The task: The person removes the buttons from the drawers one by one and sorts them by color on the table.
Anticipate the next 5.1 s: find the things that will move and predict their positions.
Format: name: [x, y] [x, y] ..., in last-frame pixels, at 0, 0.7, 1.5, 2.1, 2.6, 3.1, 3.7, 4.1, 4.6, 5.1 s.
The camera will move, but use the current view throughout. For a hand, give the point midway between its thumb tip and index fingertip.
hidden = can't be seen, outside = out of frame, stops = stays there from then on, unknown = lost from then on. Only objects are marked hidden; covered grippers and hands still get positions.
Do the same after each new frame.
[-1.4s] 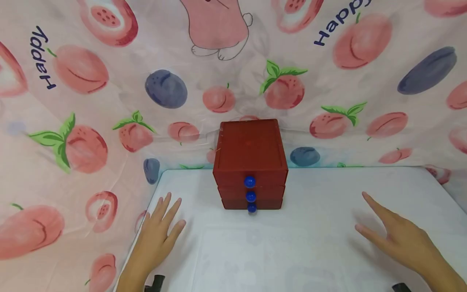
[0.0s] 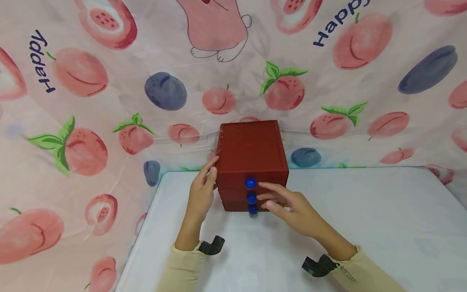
red drawer with blue knob: [251, 180] [252, 181] [252, 184] [252, 188] [252, 193] [253, 196] [253, 200] [253, 203] stops
right hand: [265, 195] [245, 183] [246, 191] [247, 200] [247, 209] [247, 218] [248, 225] [248, 229] [248, 234] [263, 236]

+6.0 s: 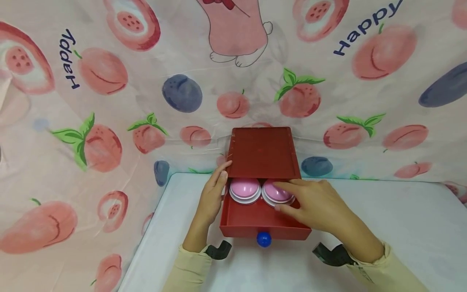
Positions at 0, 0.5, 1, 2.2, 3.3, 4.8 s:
pink button with white base: [277, 193] [276, 200] [278, 202] [286, 199] [326, 187] [320, 201]
right hand: [276, 197] [275, 200] [274, 201] [289, 196] [325, 187] [319, 200]

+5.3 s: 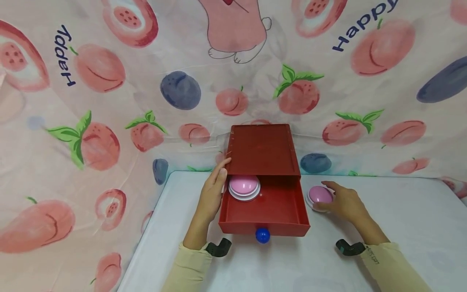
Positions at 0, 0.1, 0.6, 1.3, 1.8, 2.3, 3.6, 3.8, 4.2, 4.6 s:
pink button with white base: [244, 187] [244, 187] [244, 187] [244, 187] [244, 188] [243, 194] [259, 205] [266, 202] [285, 188] [305, 181]
right hand: [318, 195] [318, 189] [313, 164] [255, 183] [246, 193] [246, 199] [256, 208] [262, 202] [282, 190] [302, 181]

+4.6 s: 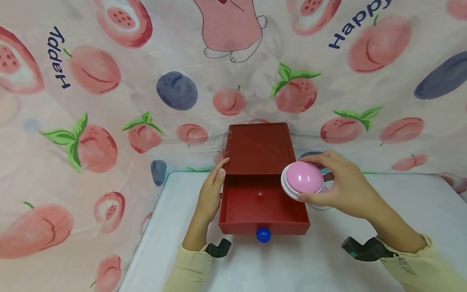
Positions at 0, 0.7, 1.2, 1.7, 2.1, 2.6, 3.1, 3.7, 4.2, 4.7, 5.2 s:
pink button with white base: [303, 180] [338, 177] [353, 181] [352, 191] [351, 195] [349, 196] stops
right hand: [300, 180] [335, 175] [350, 179] [350, 188] [349, 191] [347, 193] [346, 194] [346, 194] [343, 186] [319, 186] [293, 217]

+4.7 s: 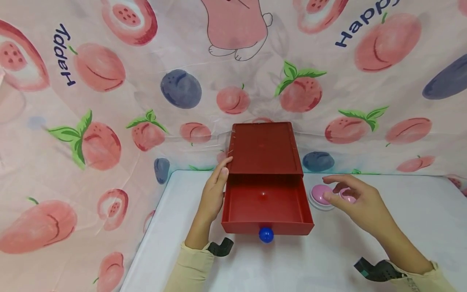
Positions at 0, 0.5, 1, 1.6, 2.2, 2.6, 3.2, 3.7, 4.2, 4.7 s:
red drawer with blue knob: [266, 206] [266, 206] [266, 205] [264, 202] [263, 195] [263, 193] [263, 190] [263, 190] [264, 190] [264, 185]
right hand: [324, 187] [297, 217] [289, 226] [286, 216] [284, 202] [285, 195] [284, 190] [273, 198] [259, 204] [259, 193]

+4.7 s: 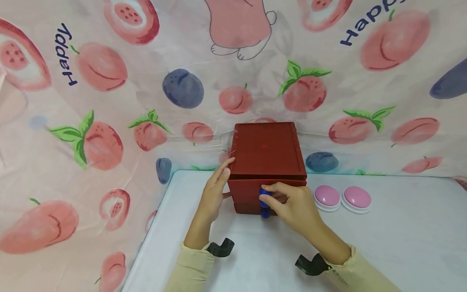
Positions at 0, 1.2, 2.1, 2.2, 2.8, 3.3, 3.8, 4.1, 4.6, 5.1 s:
red drawer with blue knob: hidden [265, 198] [266, 198] [266, 198] [266, 200] [266, 204] [267, 208] [267, 210] stops
right hand: [262, 194] [263, 189] [262, 204] [261, 204] [262, 208] [263, 219] [264, 229] [264, 234] [264, 238] [269, 240]

